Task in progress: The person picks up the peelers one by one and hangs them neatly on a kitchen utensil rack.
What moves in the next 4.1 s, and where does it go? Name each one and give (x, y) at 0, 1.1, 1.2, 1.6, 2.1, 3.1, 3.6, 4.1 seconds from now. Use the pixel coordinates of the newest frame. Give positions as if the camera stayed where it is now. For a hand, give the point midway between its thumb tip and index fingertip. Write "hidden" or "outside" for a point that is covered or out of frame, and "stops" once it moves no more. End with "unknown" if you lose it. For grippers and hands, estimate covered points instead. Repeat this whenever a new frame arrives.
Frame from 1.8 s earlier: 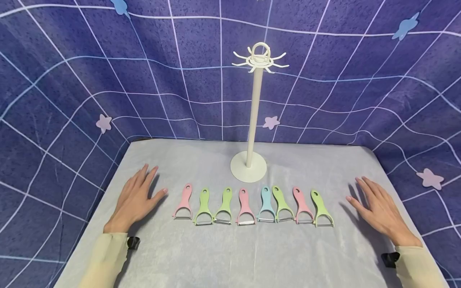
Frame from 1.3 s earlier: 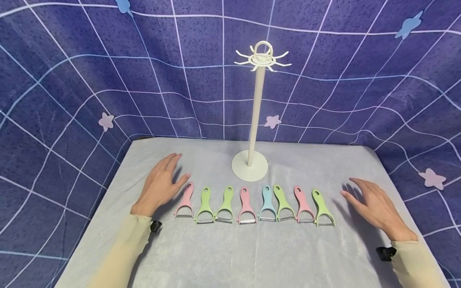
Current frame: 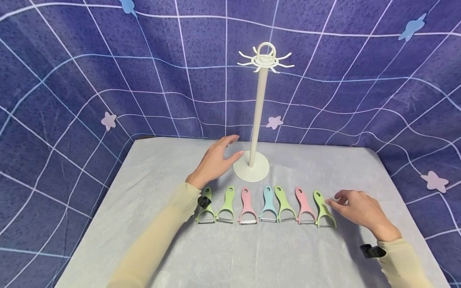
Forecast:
green peeler: (323, 209) (323, 209) (323, 209) (321, 207) (322, 207) (326, 191) (319, 164) (305, 131)
left hand: (236, 144) (253, 132) stops
right hand: (325, 200) (317, 213) (316, 214) (316, 213) (317, 212) (321, 198) (313, 169) (298, 137)

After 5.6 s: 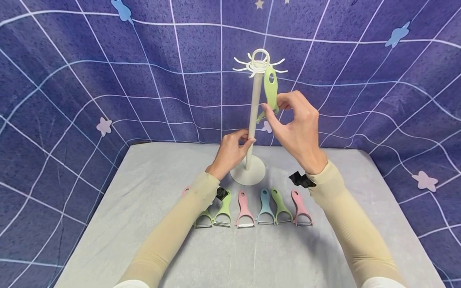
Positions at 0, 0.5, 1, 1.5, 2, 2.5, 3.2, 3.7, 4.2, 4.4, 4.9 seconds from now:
right hand: (266, 105) (265, 105) (265, 106) (266, 106) (268, 108) (275, 121) (282, 149) (285, 167) (288, 177) (290, 181) (296, 190)

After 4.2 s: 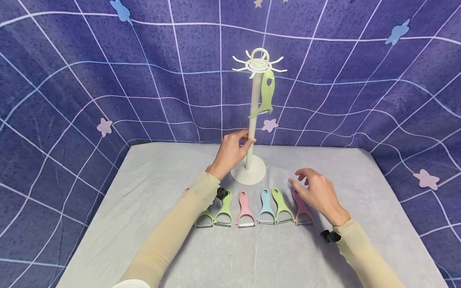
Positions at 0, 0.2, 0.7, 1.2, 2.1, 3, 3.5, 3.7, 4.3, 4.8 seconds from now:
pink peeler: (302, 207) (302, 207) (302, 207) (302, 207) (300, 206) (299, 206) (299, 205) (300, 204) (301, 200) (302, 188)
right hand: (288, 177) (290, 180) (296, 190) (298, 199) (295, 209) (296, 209) (296, 208) (296, 208) (296, 205) (297, 194)

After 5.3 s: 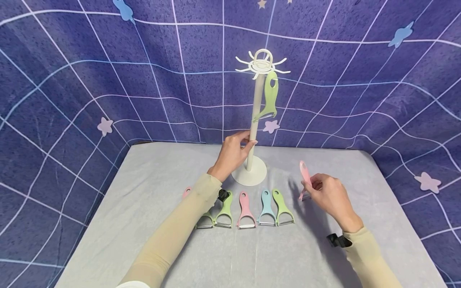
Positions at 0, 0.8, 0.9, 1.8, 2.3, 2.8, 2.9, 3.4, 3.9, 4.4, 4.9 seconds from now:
pink peeler: (307, 179) (306, 156) (306, 153) (302, 113) (297, 96) (289, 91) (287, 91) (285, 93) (283, 94) (280, 95) (280, 95)
right hand: (301, 185) (300, 158) (300, 155) (295, 117) (291, 100) (282, 95) (281, 95) (279, 97) (279, 98) (282, 100) (280, 123)

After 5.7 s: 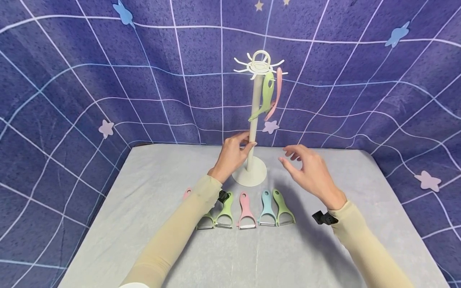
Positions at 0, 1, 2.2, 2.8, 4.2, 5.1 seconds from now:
green peeler: (283, 208) (283, 208) (283, 208) (281, 206) (283, 201) (297, 177)
right hand: (278, 155) (278, 187) (276, 207) (277, 208) (281, 205) (291, 180)

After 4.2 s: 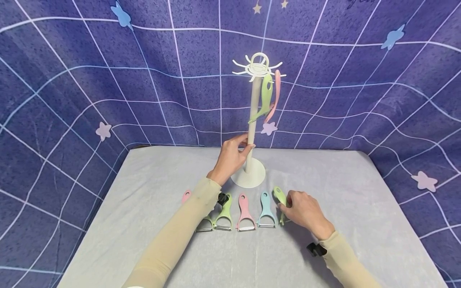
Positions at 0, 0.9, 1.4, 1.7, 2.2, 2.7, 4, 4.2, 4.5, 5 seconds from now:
green peeler: (282, 202) (296, 178) (296, 158) (296, 147) (296, 125) (294, 105) (282, 85) (282, 85) (281, 86) (278, 88)
right hand: (280, 206) (290, 182) (290, 159) (290, 148) (291, 126) (288, 105) (275, 85) (273, 86) (273, 88) (271, 90)

